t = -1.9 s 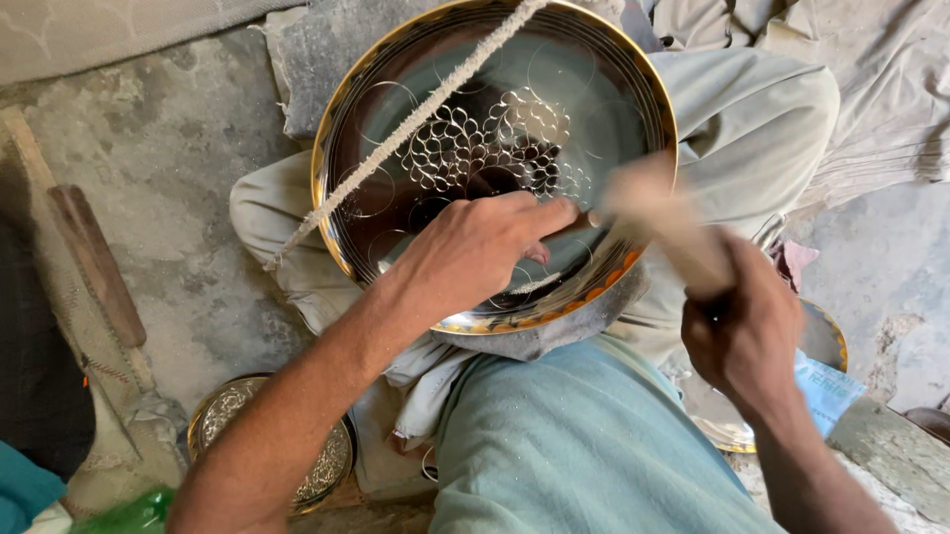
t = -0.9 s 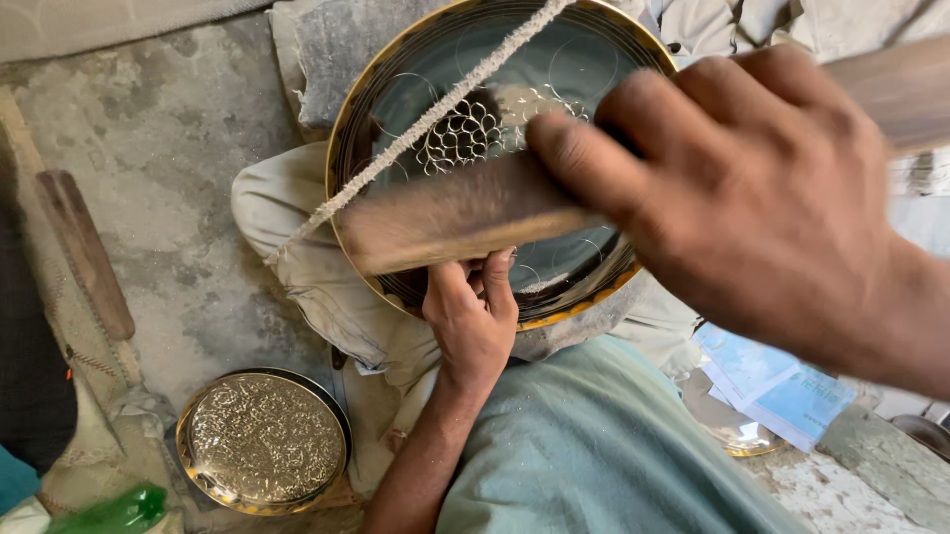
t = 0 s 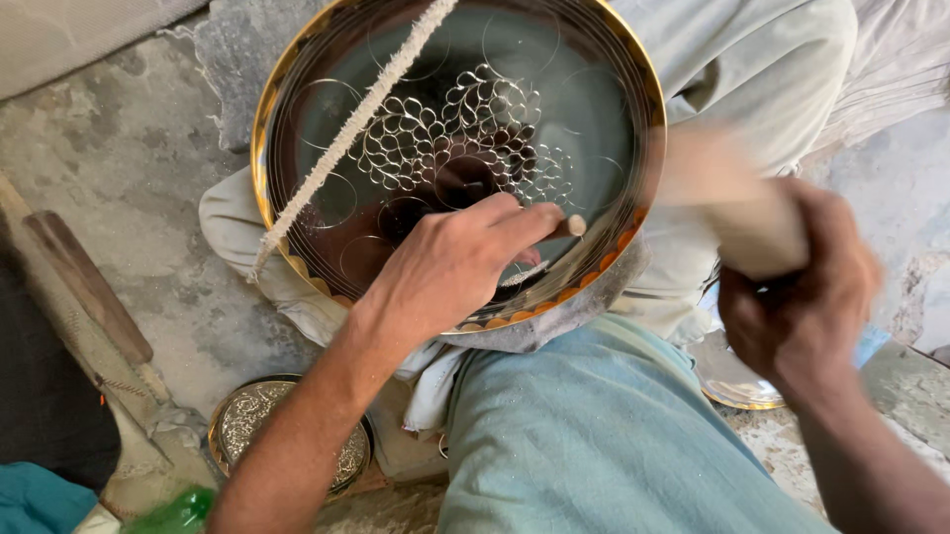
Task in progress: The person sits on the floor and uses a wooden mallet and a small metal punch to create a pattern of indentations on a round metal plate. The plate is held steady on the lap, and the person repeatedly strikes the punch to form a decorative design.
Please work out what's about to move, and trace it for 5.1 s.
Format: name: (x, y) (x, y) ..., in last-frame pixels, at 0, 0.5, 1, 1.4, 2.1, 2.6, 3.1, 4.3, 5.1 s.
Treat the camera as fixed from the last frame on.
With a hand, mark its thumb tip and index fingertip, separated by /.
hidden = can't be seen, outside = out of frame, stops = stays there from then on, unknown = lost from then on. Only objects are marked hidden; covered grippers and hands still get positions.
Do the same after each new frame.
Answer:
wooden mallet block: (750, 220) (690, 296) (766, 245) (794, 192) (645, 146) (532, 231) (585, 148) (730, 250) (855, 190)
small metal punch: (558, 230) (586, 276) (584, 216) (575, 206) (423, 254) hidden hidden (587, 228) (577, 191)
left hand: (522, 238)/(556, 217) (547, 257)/(574, 248) (544, 231)/(579, 198) (527, 219)/(567, 194) (464, 240)/(442, 241) (482, 262)/(471, 279) (495, 231)/(476, 219) (546, 234)/(568, 220) (535, 211)/(564, 172)
right hand: (730, 250)/(753, 198) (704, 309)/(729, 278) (752, 263)/(793, 242) (747, 238)/(766, 193) (715, 182)/(663, 83) (544, 215)/(436, 157) (703, 169)/(594, 79) (717, 271)/(748, 228) (754, 222)/(808, 175)

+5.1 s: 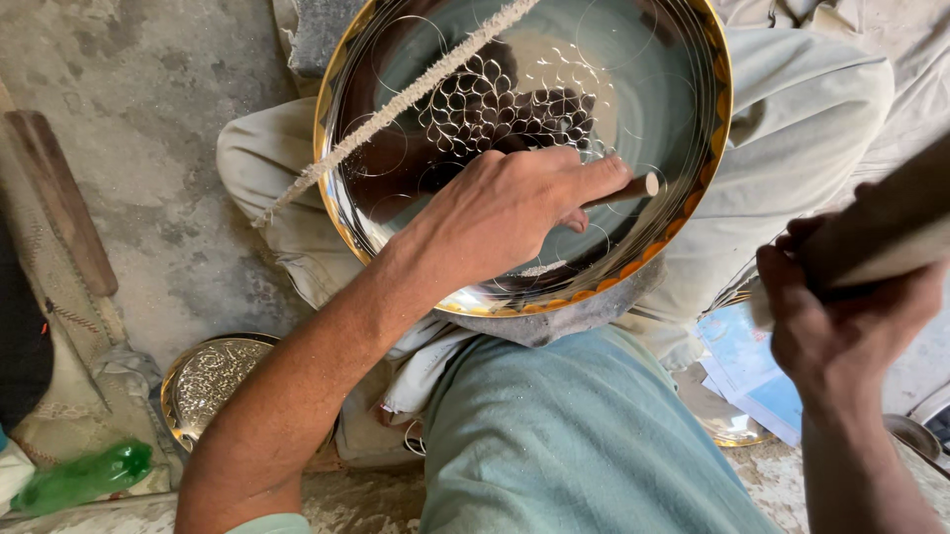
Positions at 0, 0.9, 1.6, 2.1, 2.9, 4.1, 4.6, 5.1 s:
wooden mallet block: (883, 237) (668, 179) (596, 189) (634, 124) (817, 161) (780, 218) (728, 122) (603, 145)
small metal punch: (626, 190) (493, 239) hidden hidden (598, 182) (639, 191) (542, 164) hidden
left hand: (578, 203)/(619, 168) (517, 225)/(499, 221) (509, 246)/(509, 252) (526, 210)/(510, 194) (568, 208)/(586, 176) (584, 179)/(625, 169) (546, 183)/(546, 145) (510, 204)/(486, 208)
right hand: (780, 254)/(840, 217) (748, 207)/(679, 101) (596, 185)/(525, 99) (745, 156)/(654, 50) (793, 200)/(821, 135) (766, 235)/(845, 186) (822, 163)/(787, 86) (721, 166)/(636, 77)

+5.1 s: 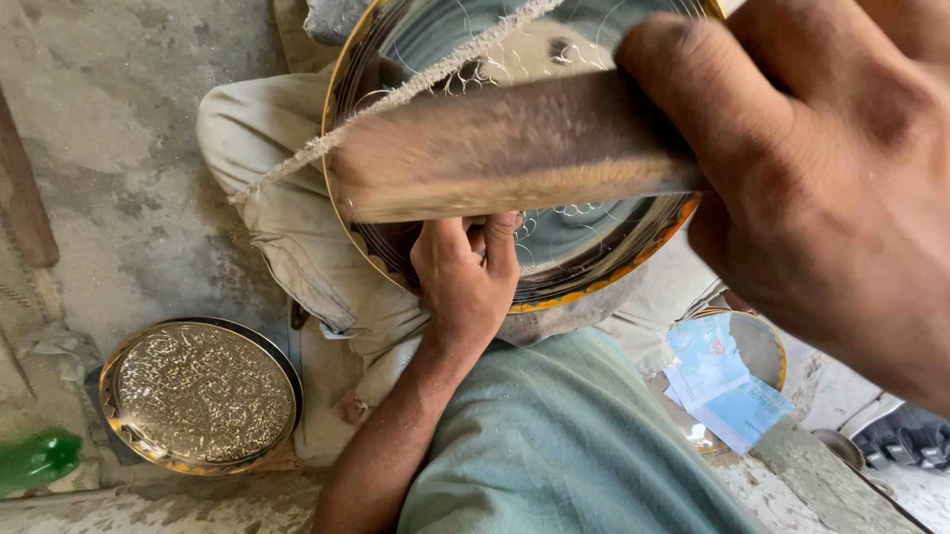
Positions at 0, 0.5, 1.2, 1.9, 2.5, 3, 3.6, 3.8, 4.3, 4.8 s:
wooden mallet block: (623, 141) (601, 213) (605, 162) (727, 92) (868, 199) (799, 254) (808, 231) (803, 235) (708, 262) (808, 201)
small metal punch: hidden hidden hidden (538, 162) (463, 139) (608, 172) (618, 185) (631, 194) (640, 209) (459, 231)
left hand: (512, 198)/(486, 200) (502, 243)/(494, 244) (505, 218)/(493, 224) (562, 186)/(540, 163) (520, 162)/(499, 148) (583, 195)/(615, 155) (578, 196)/(616, 175) (574, 194)/(625, 176) (588, 190)/(629, 181) (502, 225)/(473, 221)
right hand: (733, 172)/(667, 75) (644, 192)/(563, 103) (672, 149)/(629, 72) (809, 118)/(756, 43) (763, 260)/(813, 221) (730, 298)/(771, 283) (739, 272)/(784, 237) (734, 283)/(791, 241) (698, 298)/(744, 268) (728, 259)/(779, 226)

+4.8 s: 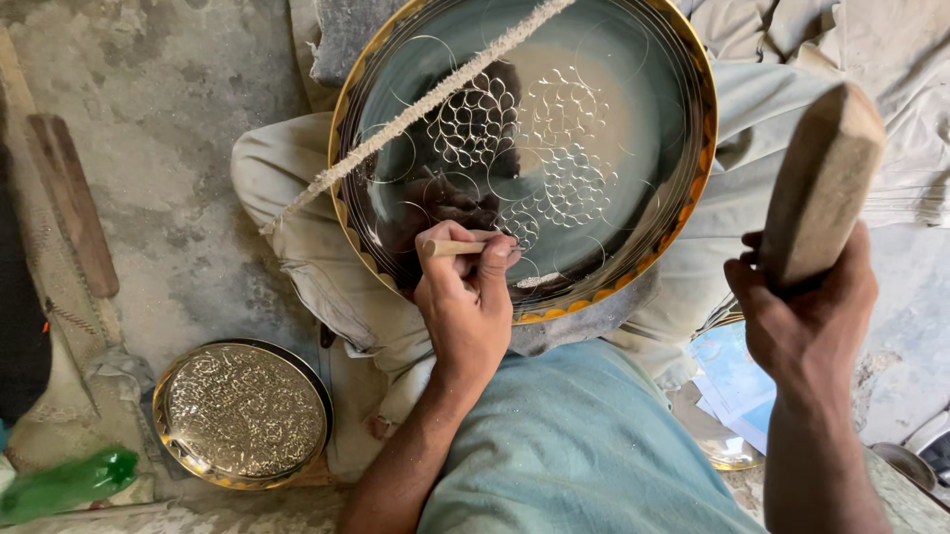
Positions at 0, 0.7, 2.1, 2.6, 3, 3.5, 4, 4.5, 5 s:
wooden mallet block: (816, 200) (687, 203) (749, 316) (779, 240) (704, 150) (800, 229) (702, 341) (723, 330) (718, 321)
small metal punch: (463, 248) hidden (586, 180) (534, 199) (520, 202) (584, 211) (622, 270) (626, 263) (616, 255)
left hand: (503, 240)/(476, 238) (501, 255)/(494, 263) (591, 215)/(601, 196) (564, 222)/(547, 187) (551, 221)/(530, 194) (585, 244)/(594, 193) (589, 271)/(633, 257) (595, 269)/(632, 247) (584, 248)/(621, 240)
right hand: (738, 263)/(790, 227) (605, 203)/(587, 154) (706, 344)/(746, 329) (758, 278)/(807, 244) (753, 210)/(796, 127) (787, 281)/(819, 215) (696, 352)/(731, 318) (720, 341)/(754, 321) (714, 328)/(750, 296)

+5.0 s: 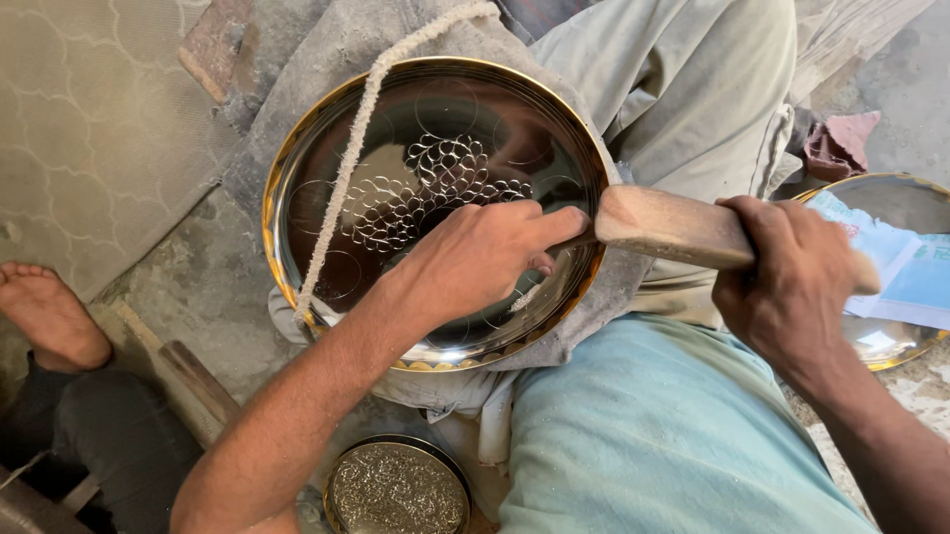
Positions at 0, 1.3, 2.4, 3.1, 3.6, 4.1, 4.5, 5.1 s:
wooden mallet block: (727, 240) (620, 121) (700, 202) (764, 224) (738, 216) (687, 172) (635, 128) (583, 123)
small metal punch: (576, 240) (463, 246) (565, 217) (582, 224) (580, 225) (511, 216) (428, 229) (456, 240)
left hand: (545, 249)/(572, 226) (497, 240)/(469, 244) (542, 242)/(561, 199) (551, 240)/(575, 205) (535, 237)/(579, 209) (512, 236)/(512, 191) (469, 229)/(436, 218) (488, 234)/(453, 232)
right hand: (731, 247)/(742, 201) (596, 148)/(562, 82) (730, 235)/(744, 180) (760, 254)/(788, 216) (724, 244)/(743, 204) (725, 196)/(707, 122) (684, 150)/(662, 83) (616, 119)/(547, 56)

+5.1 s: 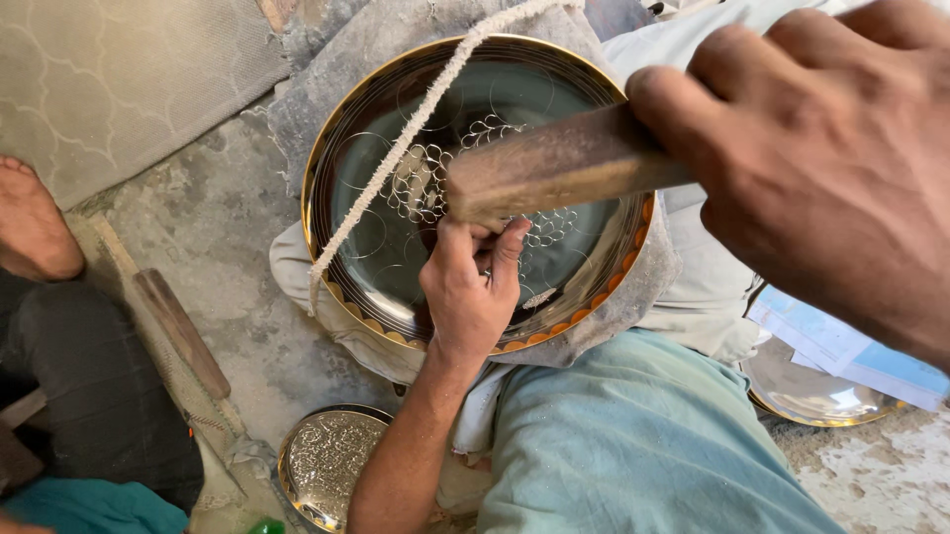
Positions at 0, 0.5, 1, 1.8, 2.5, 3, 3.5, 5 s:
wooden mallet block: (675, 136) (703, 151) (777, 229) (776, 229) (653, 109) (632, 102) (573, 145) (689, 158)
small metal punch: (491, 225) (524, 210) (608, 228) (608, 217) (508, 201) (439, 225) (466, 247) (542, 197)
left hand: (525, 226)/(490, 217) (550, 224)/(524, 193) (567, 239)/(606, 209) (557, 217)/(610, 205) (531, 223)/(504, 184) (486, 221)/(456, 219) (504, 227)/(475, 226) (540, 217)/(549, 174)
right hand: (706, 140)/(662, 62) (771, 159)/(740, 79) (754, 274)/(775, 232) (743, 259)/(783, 210) (717, 150)/(680, 93) (723, 116)/(666, 50) (644, 114)/(563, 69) (726, 170)/(750, 102)

